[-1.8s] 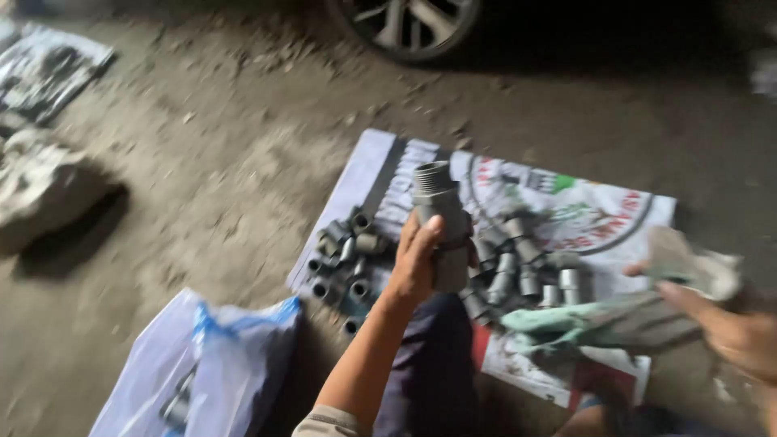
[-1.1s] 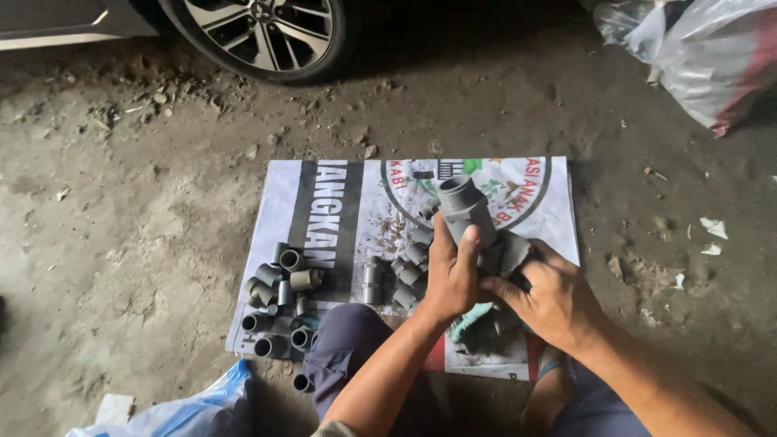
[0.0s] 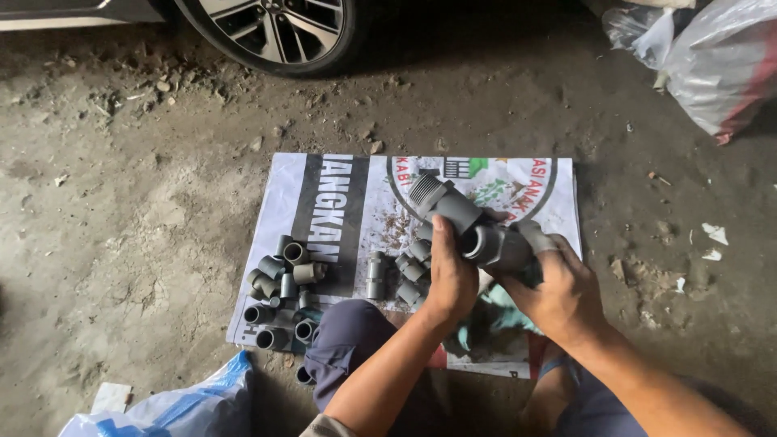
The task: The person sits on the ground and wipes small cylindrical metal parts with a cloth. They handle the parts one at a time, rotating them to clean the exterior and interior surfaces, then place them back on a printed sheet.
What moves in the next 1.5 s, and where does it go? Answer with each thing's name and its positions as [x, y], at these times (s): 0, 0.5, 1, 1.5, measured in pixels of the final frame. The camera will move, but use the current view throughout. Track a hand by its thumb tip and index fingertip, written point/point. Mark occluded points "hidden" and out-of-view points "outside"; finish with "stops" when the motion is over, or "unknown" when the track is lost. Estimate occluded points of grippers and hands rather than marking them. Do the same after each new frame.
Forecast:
green and grey cloth rag: [510, 291] [517, 277] [498, 295] [503, 308]
grey threaded pipe adapter: [444, 204] [440, 195] [437, 203] [472, 209]
grey threaded pipe adapter: [498, 248] [477, 269] [482, 264] [517, 256]
left hand: [451, 214]/[486, 193] [430, 206]/[466, 225] [428, 222]/[448, 225] [480, 218]/[490, 217]
right hand: [498, 260]/[518, 227] [499, 296]/[513, 257] [481, 287]/[508, 279] [496, 271]/[520, 266]

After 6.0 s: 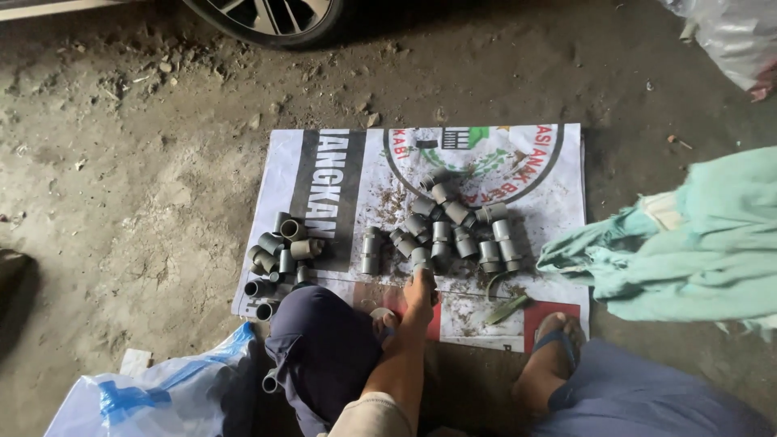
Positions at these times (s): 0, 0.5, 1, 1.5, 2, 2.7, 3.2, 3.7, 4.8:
green and grey cloth rag: hidden hidden [635, 229] [563, 233] [554, 237] [520, 224] [484, 261] [487, 233] [451, 217]
grey threaded pipe adapter: [420, 261] [519, 204] [703, 173] [603, 195] [650, 163] [548, 203] [484, 228] hidden hidden
left hand: [424, 268]/[426, 276] [528, 236]/[511, 220] [568, 293]/[573, 283] [466, 237]/[441, 226] [499, 255]/[479, 245] [455, 217]/[474, 182] [467, 196]/[489, 214] [454, 193]/[470, 202] [372, 189]/[409, 172]

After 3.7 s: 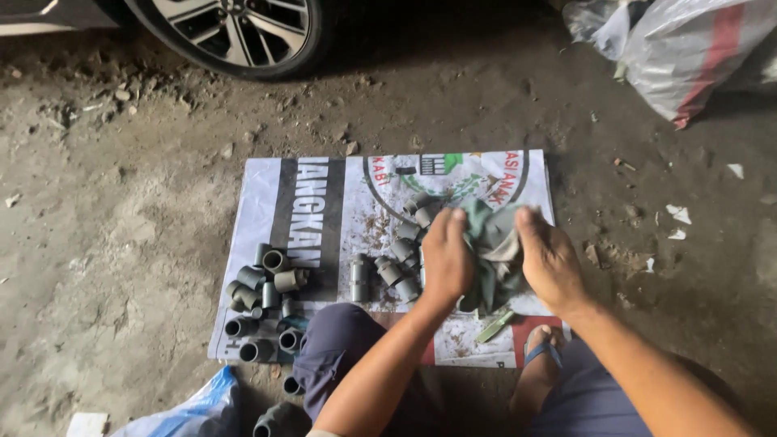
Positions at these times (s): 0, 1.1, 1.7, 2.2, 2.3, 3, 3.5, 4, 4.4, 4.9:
green and grey cloth rag: [489, 249] [455, 236] [517, 236] [492, 264] [489, 267] [497, 243] [470, 255] [487, 246] [462, 245] [468, 247]
left hand: [456, 214]/[467, 222] [384, 214]/[412, 197] [473, 233]/[459, 189] [434, 207]/[436, 215] [439, 211]/[437, 218] [453, 229]/[469, 237] [437, 208]/[450, 220] [456, 228]/[463, 226] [454, 229]/[451, 214] [478, 251]/[458, 221]
right hand: [505, 214]/[492, 242] [590, 179]/[584, 227] [559, 211]/[515, 235] [534, 250]/[535, 282] [541, 256]/[531, 281] [475, 244]/[495, 237] [482, 261]/[492, 265] [473, 239]/[492, 253] [471, 262]/[483, 263] [478, 257]/[485, 271]

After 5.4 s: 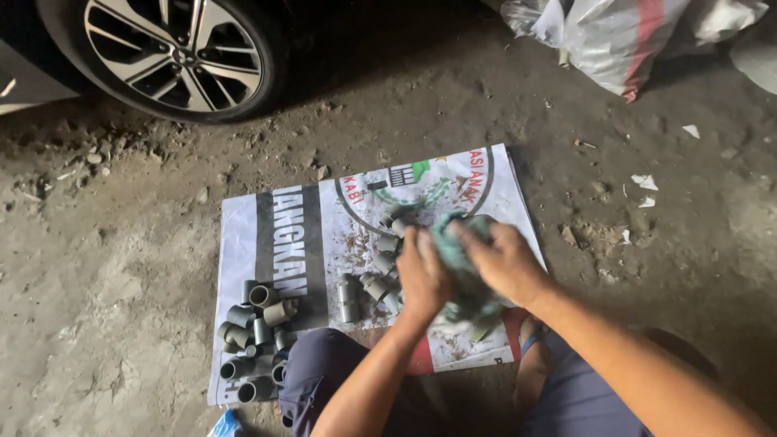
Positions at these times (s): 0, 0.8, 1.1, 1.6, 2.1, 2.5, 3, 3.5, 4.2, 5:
green and grey cloth rag: [461, 261] [436, 262] [448, 280] [446, 252] [445, 265] [459, 235] [452, 277] [432, 216] [389, 266] [457, 257]
grey threaded pipe adapter: hidden hidden [469, 236] hidden hidden hidden hidden hidden [384, 230] [439, 219]
left hand: [428, 237]/[433, 238] [411, 227]/[425, 244] [413, 235]/[424, 245] [416, 219]/[429, 226] [422, 220]/[423, 245] [431, 230]/[423, 246] [437, 234]/[453, 237] [412, 215]/[424, 212] [370, 227]/[378, 205] [418, 250]/[400, 218]
right hand: [440, 230]/[454, 254] [426, 260]/[449, 256] [436, 251]/[440, 254] [445, 260]/[454, 233] [478, 215]/[507, 251] [528, 180]/[537, 141] [483, 239]/[480, 244] [485, 240]/[483, 177] [500, 279]/[499, 271] [503, 230]/[501, 167]

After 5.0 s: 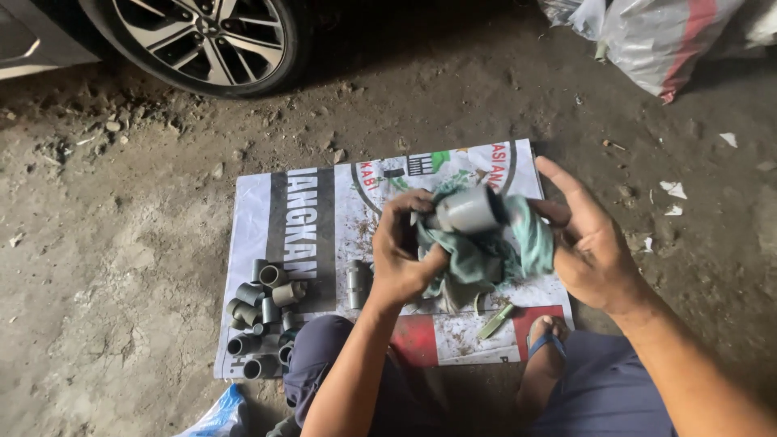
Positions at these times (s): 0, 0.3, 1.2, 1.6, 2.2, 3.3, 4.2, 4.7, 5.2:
green and grey cloth rag: [483, 252] [484, 255] [497, 276] [508, 260] [506, 260] [509, 266] [497, 263] [485, 288] [485, 278]
grey threaded pipe adapter: [469, 211] [493, 220] [480, 243] [481, 244] [482, 244] [487, 250] [477, 227] [478, 234] [476, 234]
left hand: [443, 242]/[427, 208] [470, 252]/[456, 217] [492, 282]/[486, 230] [501, 273]/[481, 225] [499, 275]/[479, 231] [499, 285]/[482, 235] [477, 253]/[477, 204] [494, 267]/[474, 208] [491, 260]/[464, 201]
right hand: [534, 227]/[538, 161] [491, 250]/[510, 188] [508, 262]/[498, 196] [491, 253]/[485, 213] [499, 248]/[488, 222] [500, 258]/[500, 234] [508, 229]/[505, 217] [489, 235]/[486, 230] [493, 249]/[476, 250]

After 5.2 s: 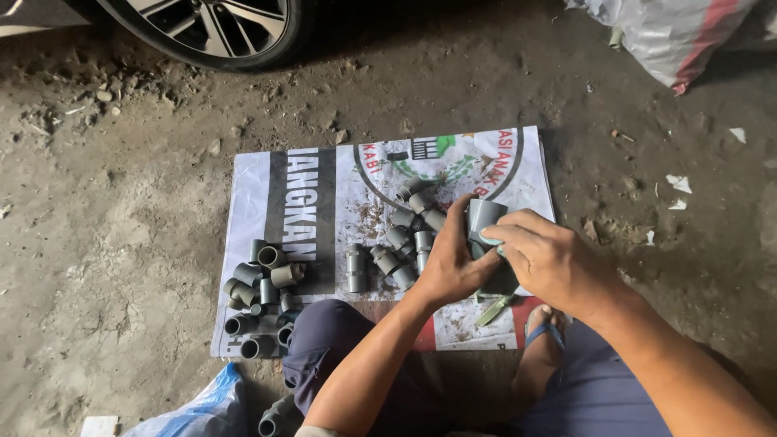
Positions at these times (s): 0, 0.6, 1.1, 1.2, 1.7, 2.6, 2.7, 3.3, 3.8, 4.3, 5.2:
green and grey cloth rag: [495, 267] [492, 283] [500, 272] [491, 271] [493, 284] [495, 270] [497, 276] [506, 257] [414, 273] [479, 271] [488, 252]
grey threaded pipe adapter: [487, 222] [479, 223] [483, 226] [480, 225] [483, 230] [466, 222] [470, 225] [483, 218] [476, 222] [468, 233] [462, 228]
left hand: [501, 249]/[476, 188] [496, 256]/[479, 199] [502, 260]/[485, 195] [498, 255]/[480, 192] [492, 258]/[473, 194] [494, 253]/[461, 185] [498, 248]/[462, 179] [506, 251]/[480, 188] [501, 255]/[465, 198] [501, 263]/[469, 206] [496, 252]/[460, 200]
right hand: [505, 238]/[487, 239] [514, 241]/[497, 239] [511, 228]/[498, 228] [501, 234]/[490, 235] [498, 240]/[487, 238] [514, 237]/[505, 229] [523, 233]/[516, 223] [518, 219]/[514, 210] [474, 249]/[464, 249] [484, 263]/[472, 258] [496, 242]/[496, 242]

